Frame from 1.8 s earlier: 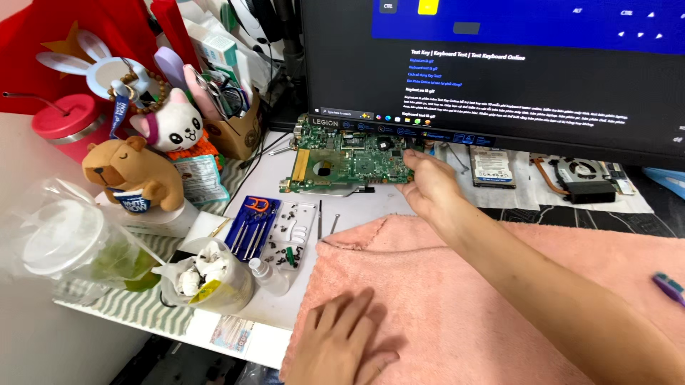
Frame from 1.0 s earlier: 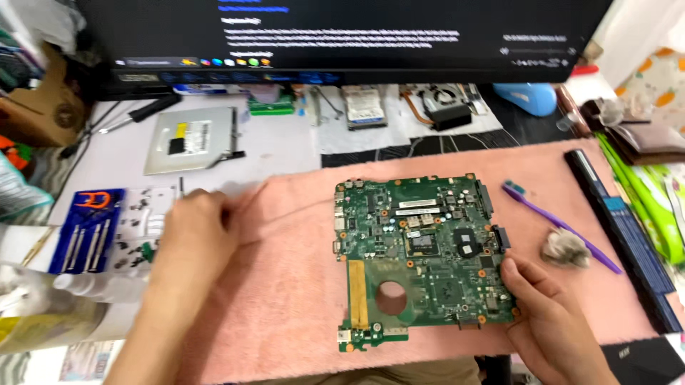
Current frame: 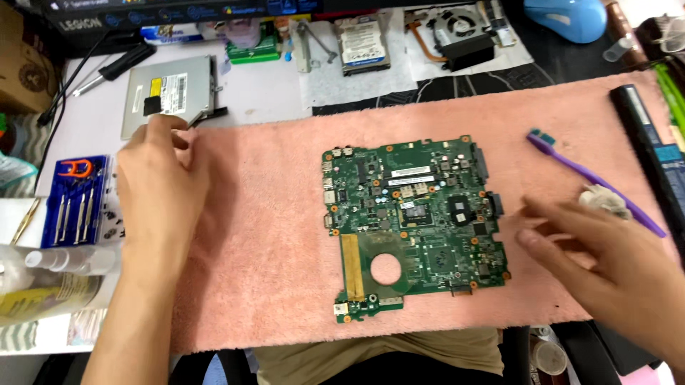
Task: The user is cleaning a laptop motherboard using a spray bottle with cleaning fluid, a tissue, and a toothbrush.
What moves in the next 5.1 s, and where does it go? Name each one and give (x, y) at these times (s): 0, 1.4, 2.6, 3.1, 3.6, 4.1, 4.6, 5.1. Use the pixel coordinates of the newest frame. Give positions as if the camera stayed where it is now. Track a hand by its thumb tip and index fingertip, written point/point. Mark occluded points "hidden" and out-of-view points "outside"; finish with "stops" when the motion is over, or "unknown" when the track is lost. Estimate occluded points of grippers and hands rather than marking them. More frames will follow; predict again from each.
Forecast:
small clear spray bottle: (75, 260) (75, 260) hidden (121, 295) (97, 274) (429, 302) (519, 113) (520, 119)
left hand: (196, 140)/(182, 130) (286, 248)/(309, 191) (293, 221)/(299, 199) (101, 255)/(87, 257) (73, 292)/(80, 260) (410, 304)/(393, 273) (310, 142)/(322, 127) (299, 155)/(320, 122)
right hand: (527, 239)/(518, 202) (521, 210)/(502, 176) (605, 151)/(600, 145) (532, 142)/(525, 138) (536, 176)/(530, 172) (401, 324)/(392, 235) (491, 118)/(498, 51) (492, 121)/(509, 58)

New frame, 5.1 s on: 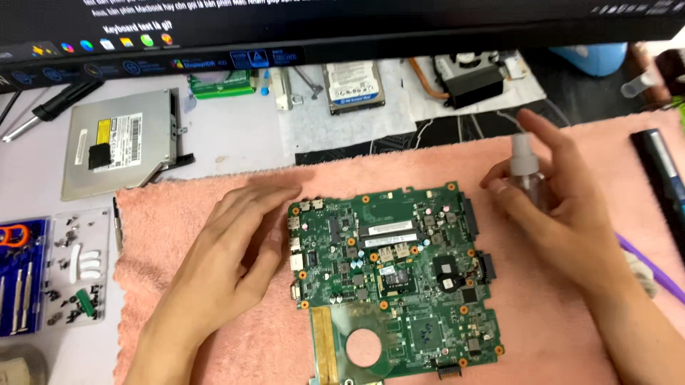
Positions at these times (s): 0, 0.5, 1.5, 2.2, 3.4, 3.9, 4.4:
green laptop motherboard: (394, 287) (394, 287) (397, 289) (409, 295) (349, 276) (373, 272) (372, 272)
left hand: (273, 235)/(298, 193) (321, 287)/(318, 205) outside/(463, 220) outside/(427, 359) (244, 284)/(275, 291) (279, 276)/(294, 264) (323, 274)/(381, 244)

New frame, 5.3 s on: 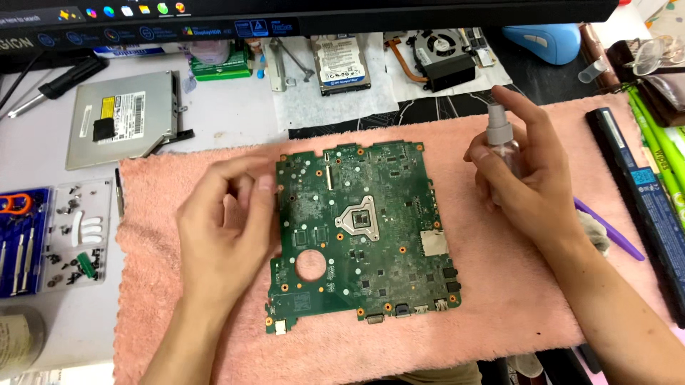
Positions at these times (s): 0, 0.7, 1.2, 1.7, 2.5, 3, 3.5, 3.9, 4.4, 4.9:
small clear spray bottle: (502, 144) (487, 169) (344, 163) (353, 192) (331, 284) (395, 279) (453, 267) (482, 286) (457, 306) (442, 236)
left hand: (267, 180)/(273, 166) (223, 168)/(249, 141) (255, 114)/(313, 115) (259, 115)/(322, 119) (200, 243)/(273, 191) (268, 254)/(329, 197) (324, 239)/(375, 186) (352, 216)/(395, 176) (348, 215)/(393, 174) (314, 210)/(366, 169)
right hand: (478, 147)/(491, 93) (476, 166)/(465, 105) (338, 184)/(309, 147) (357, 217)/(321, 183) (337, 296)/(285, 272) (403, 296)/(368, 269) (456, 291)/(421, 255) (485, 307)/(454, 270) (467, 311)/(424, 282) (462, 252)/(406, 213)

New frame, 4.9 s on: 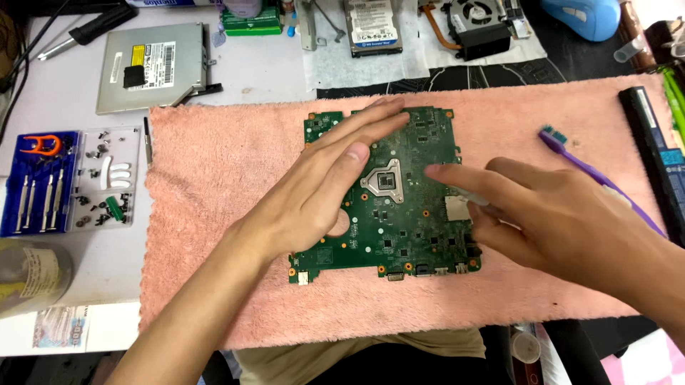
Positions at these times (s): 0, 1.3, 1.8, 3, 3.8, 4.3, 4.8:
small clear spray bottle: (471, 197) (502, 233) (504, 192) (420, 168) (401, 118) (435, 102) (486, 112)
left hand: (362, 143)/(407, 117) (427, 123)/(460, 106) (433, 105)/(465, 96) (401, 60)/(437, 87) (386, 45)/(429, 77) (391, 43)/(433, 66) (445, 42)/(477, 72)
right hand: (488, 214)/(437, 171) (505, 243)/(474, 216) (498, 210)/(468, 178) (432, 185)/(406, 164) (415, 142)/(380, 112) (440, 129)/(414, 92) (470, 134)/(447, 100)

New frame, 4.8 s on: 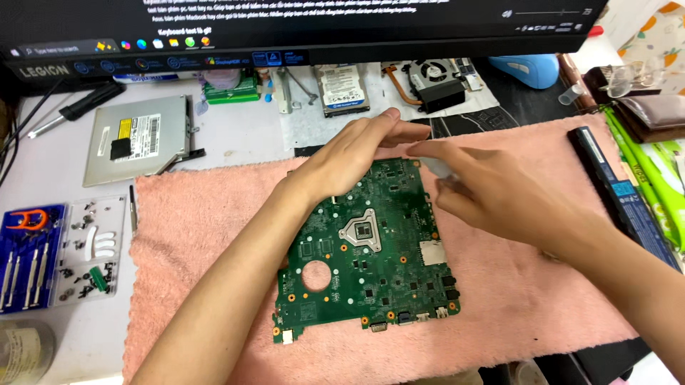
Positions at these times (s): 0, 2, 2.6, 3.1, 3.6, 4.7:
small clear spray bottle: (441, 170) hidden hidden (71, 312) stops
crumpled tissue: (569, 239) (569, 239) (571, 235) (463, 241) (376, 263) (375, 244)
right hand: (434, 185)/(411, 156) (391, 317)/(364, 284) (548, 246)/(576, 224) (499, 252)/(481, 212) (412, 250)/(366, 251) (396, 253)/(378, 236)

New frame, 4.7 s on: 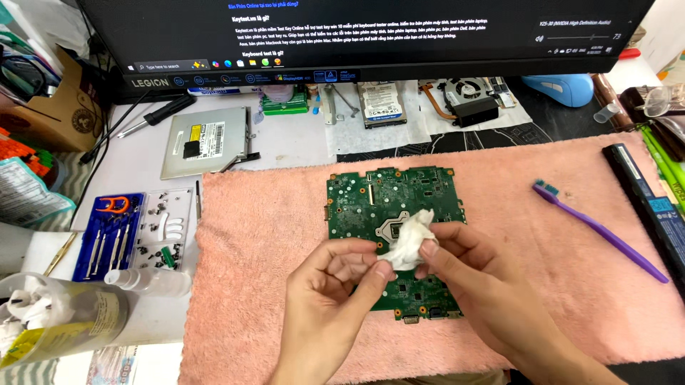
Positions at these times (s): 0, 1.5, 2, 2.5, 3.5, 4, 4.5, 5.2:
crumpled tissue: (408, 241) (325, 172) (318, 183) (320, 191) (315, 226) (309, 258) (298, 285) (325, 297)
left hand: (385, 269)/(378, 252) (372, 323)/(321, 251) (360, 309)/(320, 252) (359, 310)/(316, 248) (358, 310)/(313, 246) (359, 314)/(310, 245) (359, 316)/(308, 241) (366, 332)/(310, 242)
right hand: (427, 251)/(410, 235) (341, 177)/(336, 163) (346, 185)/(330, 183) (361, 187)/(330, 189) (353, 236)/(329, 226) (338, 268)/(325, 256) (340, 293)/(317, 289) (362, 295)/(357, 317)

